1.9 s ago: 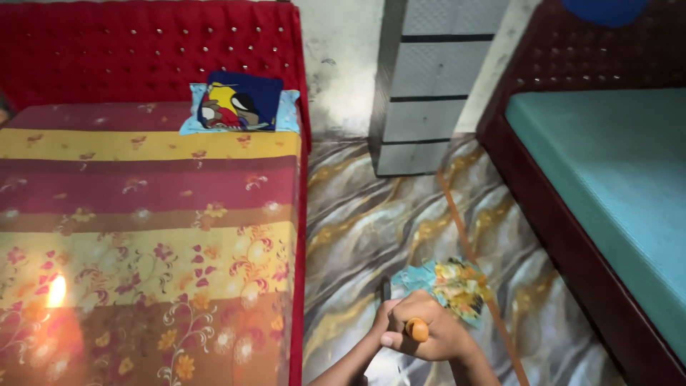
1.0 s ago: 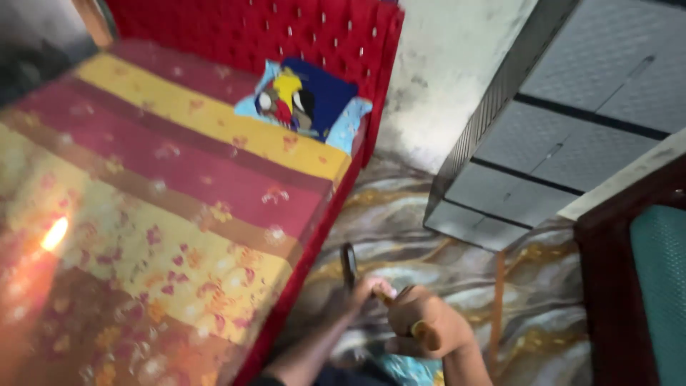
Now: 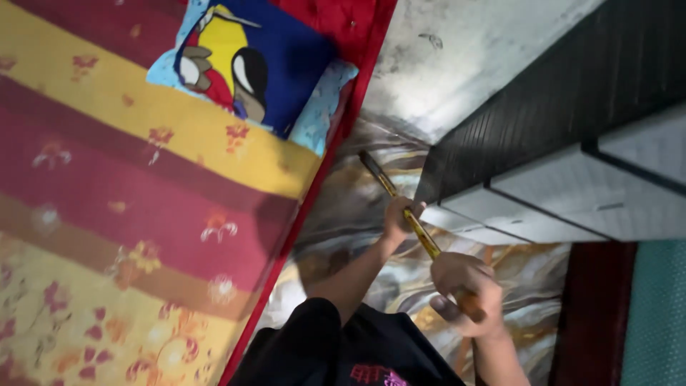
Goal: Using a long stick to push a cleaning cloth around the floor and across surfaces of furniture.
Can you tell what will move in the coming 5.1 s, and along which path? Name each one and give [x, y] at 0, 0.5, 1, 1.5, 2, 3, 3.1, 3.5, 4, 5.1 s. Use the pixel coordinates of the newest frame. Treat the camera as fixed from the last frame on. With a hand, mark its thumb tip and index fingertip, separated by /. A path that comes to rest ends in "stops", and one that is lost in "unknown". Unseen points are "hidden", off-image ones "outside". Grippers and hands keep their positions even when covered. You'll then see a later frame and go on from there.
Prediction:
broom with yellow patterned handle: [415, 224] [387, 153] [418, 144] [434, 157] [458, 146] [434, 167] [433, 183] [454, 164] [440, 203] [402, 185]
left hand: [424, 204]/[411, 210] [388, 140]/[390, 147] [410, 155]/[401, 160] [422, 170]/[417, 167] [447, 156]/[447, 156] [420, 179]/[417, 178] [418, 197]/[411, 196] [441, 168]/[437, 164] [432, 215]/[424, 216] [396, 187]/[388, 189]
right hand: [433, 295]/[447, 289] [380, 151]/[391, 157] [453, 121]/[465, 112] [460, 126]/[470, 143] [479, 124]/[490, 141] [469, 138]/[482, 154] [468, 152]/[482, 167] [477, 153]/[497, 167] [460, 176]/[468, 188] [435, 179]/[449, 184]

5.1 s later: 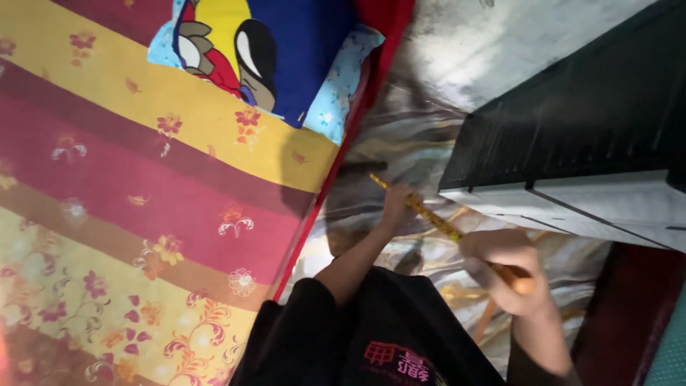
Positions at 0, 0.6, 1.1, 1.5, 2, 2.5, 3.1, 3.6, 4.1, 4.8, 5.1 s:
broom with yellow patterned handle: [428, 216] [416, 211] [446, 167] [452, 192] [485, 166] [484, 216] [476, 189] [480, 256] [462, 324] [408, 276] [397, 350]
left hand: [423, 195]/[413, 196] [412, 200]/[404, 198] [443, 155]/[434, 153] [442, 177]/[436, 181] [476, 158]/[474, 154] [473, 210]/[466, 204] [464, 190]/[463, 184] [465, 231]/[455, 227] [446, 288]/[447, 284] [405, 239]/[401, 229] [391, 300]/[382, 302]
right hand: [466, 263]/[484, 271] [435, 247]/[462, 253] [451, 206]/[472, 215] [473, 203]/[495, 219] [498, 192]/[523, 213] [516, 232]/[539, 250] [498, 209]/[513, 229] [520, 304]/[526, 320] outside [410, 366]/[431, 371] outside

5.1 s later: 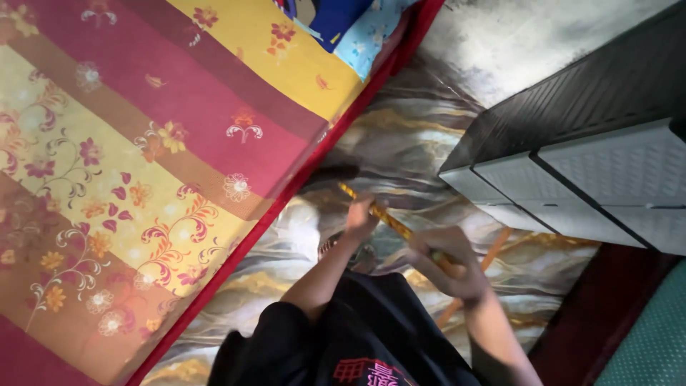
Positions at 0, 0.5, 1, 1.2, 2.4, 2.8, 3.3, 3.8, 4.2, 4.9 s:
broom with yellow patterned handle: [389, 220] [400, 198] [367, 245] [432, 226] [390, 264] [384, 293] [352, 362] [422, 294] [432, 326] [445, 297]
left hand: [386, 203]/[377, 205] [408, 179]/[408, 175] [370, 222]/[362, 225] [418, 207]/[410, 206] [376, 234]/[371, 236] [379, 241]/[374, 250] [339, 310]/[338, 308] [425, 251]/[421, 247] [407, 292]/[408, 287] [415, 268]/[411, 261]
right hand: [408, 254]/[431, 262] [377, 252]/[391, 252] [391, 292]/[395, 290] [526, 276]/[529, 287] [437, 308]/[452, 305] outside outside outside outside [516, 365]/[537, 358]

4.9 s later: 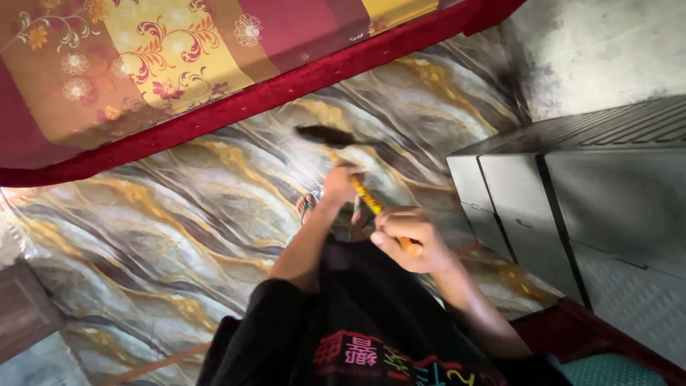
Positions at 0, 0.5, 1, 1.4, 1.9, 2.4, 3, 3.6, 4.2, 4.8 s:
broom with yellow patterned handle: [363, 193] [446, 204] [504, 165] [550, 41] [546, 35] [462, 92] [424, 110] [426, 114] [389, 100] [410, 80]
left hand: [361, 179]/[361, 172] [425, 182]/[425, 174] [497, 166]/[481, 155] [516, 83]/[515, 72] [527, 69]/[522, 65] [436, 107]/[441, 107] [396, 146]/[403, 136] [384, 146]/[389, 144] [356, 118]/[360, 128] [390, 91]/[402, 96]
right hand: [372, 234]/[395, 241] [494, 304]/[521, 310] [504, 214]/[533, 230] outside/[589, 2] outside [498, 43]/[474, 53] outside/[439, 11] [509, 13]/[478, 5] [472, 15]/[447, 8] [435, 11]/[406, 2]

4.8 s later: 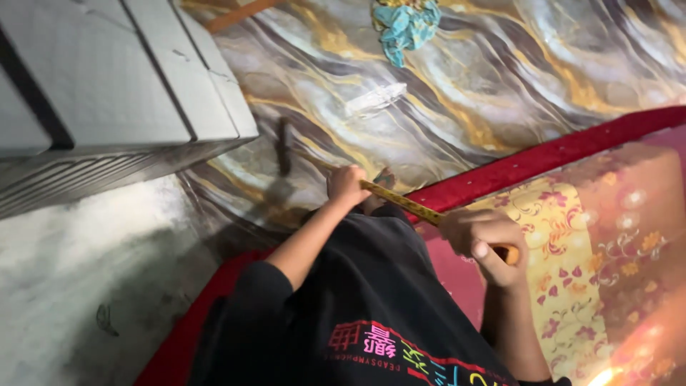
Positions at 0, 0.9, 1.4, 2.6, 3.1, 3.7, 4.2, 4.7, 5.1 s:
broom with yellow patterned handle: [390, 196] [454, 175] [593, 173] [586, 56] outside outside outside [419, 5] [422, 13]
turquoise and yellow patterned cloth: [406, 19] [406, 19] [406, 19] [406, 19] [406, 19] [406, 19] [406, 19] outside outside
left hand: [373, 190]/[362, 186] [411, 167]/[402, 165] [549, 161]/[540, 157] [549, 93]/[538, 84] [552, 19]/outside outside [421, 23]/[416, 25] [411, 33]/[401, 14] [415, 29]/[409, 32]
right hand: [478, 249]/[478, 258] [587, 209]/[591, 224] [675, 245]/outside outside outside outside outside [424, 10]/outside [429, 17]/outside

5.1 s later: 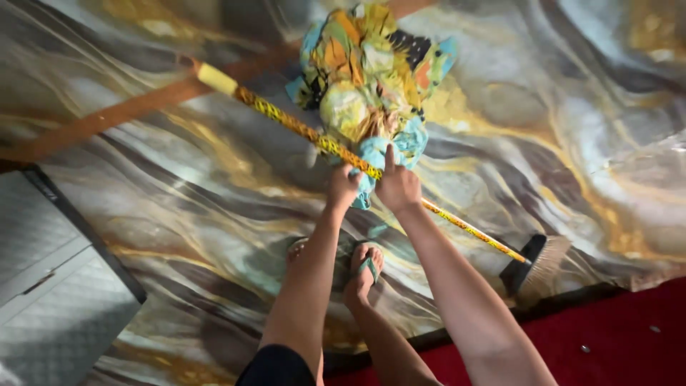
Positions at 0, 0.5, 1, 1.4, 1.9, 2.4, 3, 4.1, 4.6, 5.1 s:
broom with yellow patterned handle: [371, 170] [467, 338] hidden hidden hidden hidden hidden hidden hidden hidden
turquoise and yellow patterned cloth: [367, 99] [414, 277] hidden outside hidden hidden hidden hidden hidden hidden
left hand: [364, 172]/[355, 173] [398, 331]/[376, 334] unknown
right hand: [383, 178]/[393, 141] [506, 378]/[539, 316] unknown

